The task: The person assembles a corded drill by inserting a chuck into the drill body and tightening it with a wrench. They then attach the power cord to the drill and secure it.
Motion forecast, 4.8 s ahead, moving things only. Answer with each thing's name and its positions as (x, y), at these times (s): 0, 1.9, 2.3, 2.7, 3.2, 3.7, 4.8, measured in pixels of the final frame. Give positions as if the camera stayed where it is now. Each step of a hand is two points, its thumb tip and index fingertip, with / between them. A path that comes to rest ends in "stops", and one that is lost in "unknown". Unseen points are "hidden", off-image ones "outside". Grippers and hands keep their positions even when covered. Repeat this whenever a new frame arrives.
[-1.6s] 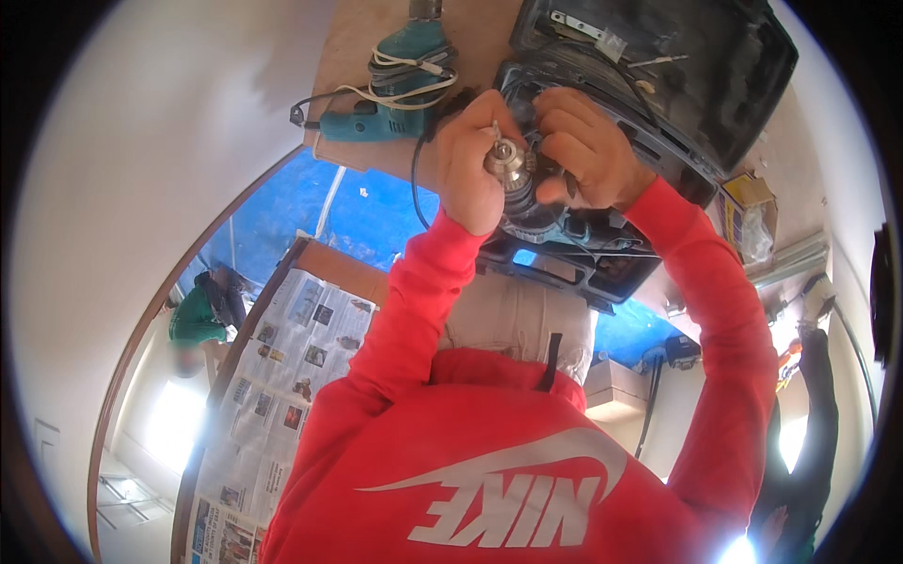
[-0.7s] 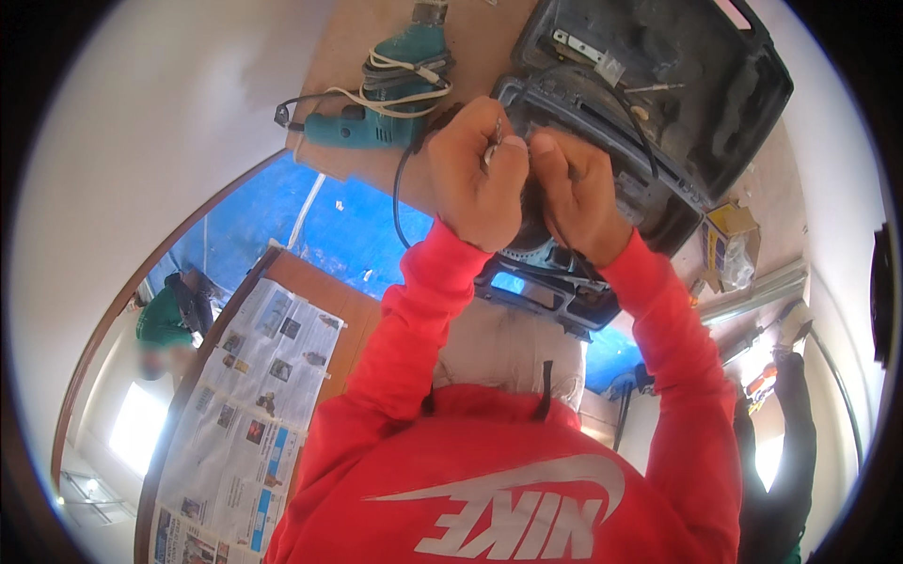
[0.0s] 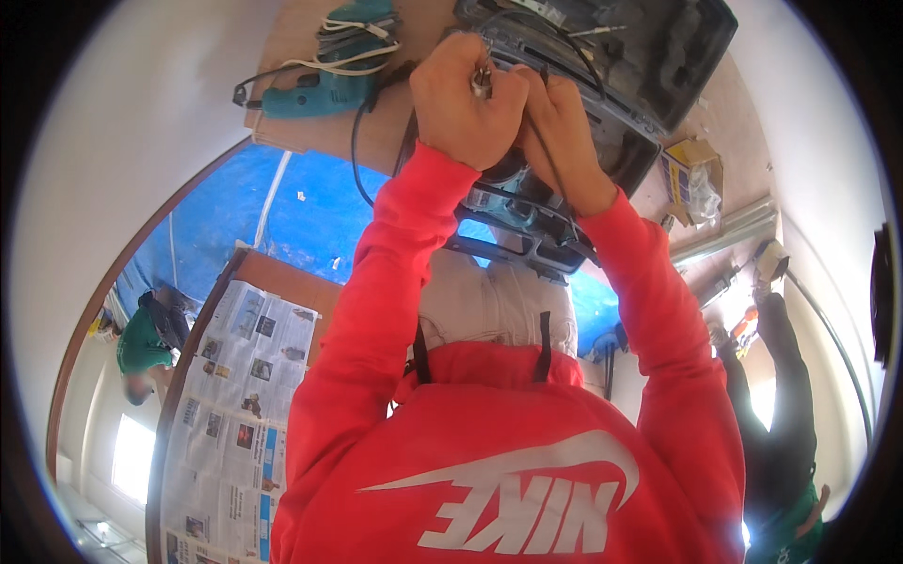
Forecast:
corded drill with silver chuck: (505, 169) (494, 153) (479, 159) (474, 152) (482, 128) (487, 137) (639, 365)
small chuck key: hidden (494, 103) (478, 104) (474, 102) (482, 102) hidden hidden
left hand: (503, 71)/(476, 79) (437, 72)/(471, 97) (421, 78)/(457, 97) (416, 92)/(442, 110) (432, 66)/(454, 106) (448, 41)/(461, 90) (653, 378)/(642, 384)
right hand: (501, 96)/(508, 95) (532, 135)/(494, 106) (471, 129)/(464, 87) (469, 136)/(467, 95) (461, 113)/(488, 104) (478, 66)/(490, 104) (634, 391)/(656, 358)

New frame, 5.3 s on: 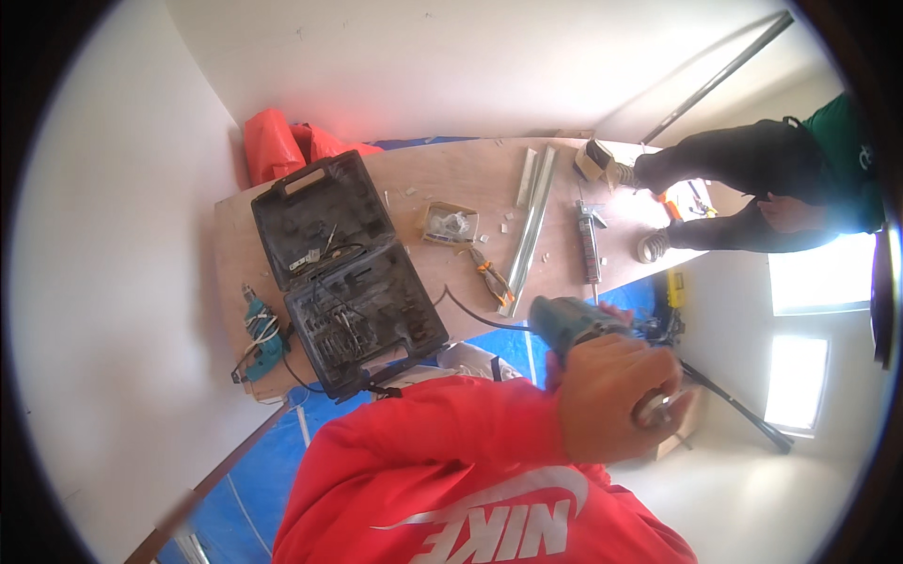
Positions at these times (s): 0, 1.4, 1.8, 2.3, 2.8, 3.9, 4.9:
corded drill with silver chuck: (581, 330) hidden hidden hidden hidden hidden (797, 111)
black drill power cord: (487, 320) (477, 327) (580, 337) (648, 316) (688, 277) (558, 283) (598, 311)
left hand: (676, 398)/(659, 390) (444, 324)/(430, 332) (568, 345)/(562, 340) (692, 317)/(695, 297) (719, 247)/(713, 230) (526, 275)/(512, 303) (574, 369)/(566, 365)
right hand: (616, 372)/(637, 310) (817, 167)/(819, 166) (815, 158)/(817, 158) (761, 157)/(766, 156) (695, 214)/(705, 198) (636, 225)/(620, 241) (556, 338)/(541, 340)

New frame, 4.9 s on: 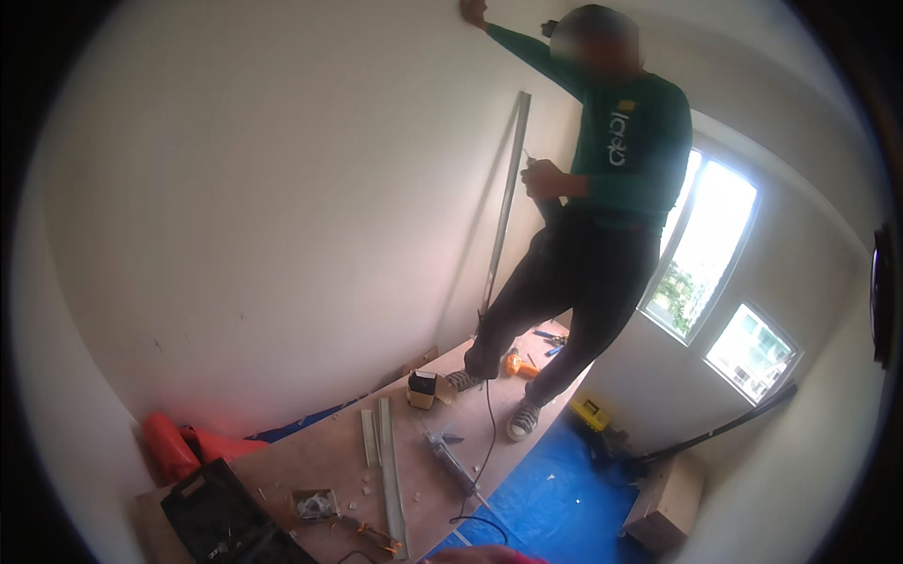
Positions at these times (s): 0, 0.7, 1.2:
black drill power cord: (477, 519) (541, 550) outside
left hand: outside (502, 542)/(504, 537) outside
right hand: outside (562, 550)/(556, 547) outside

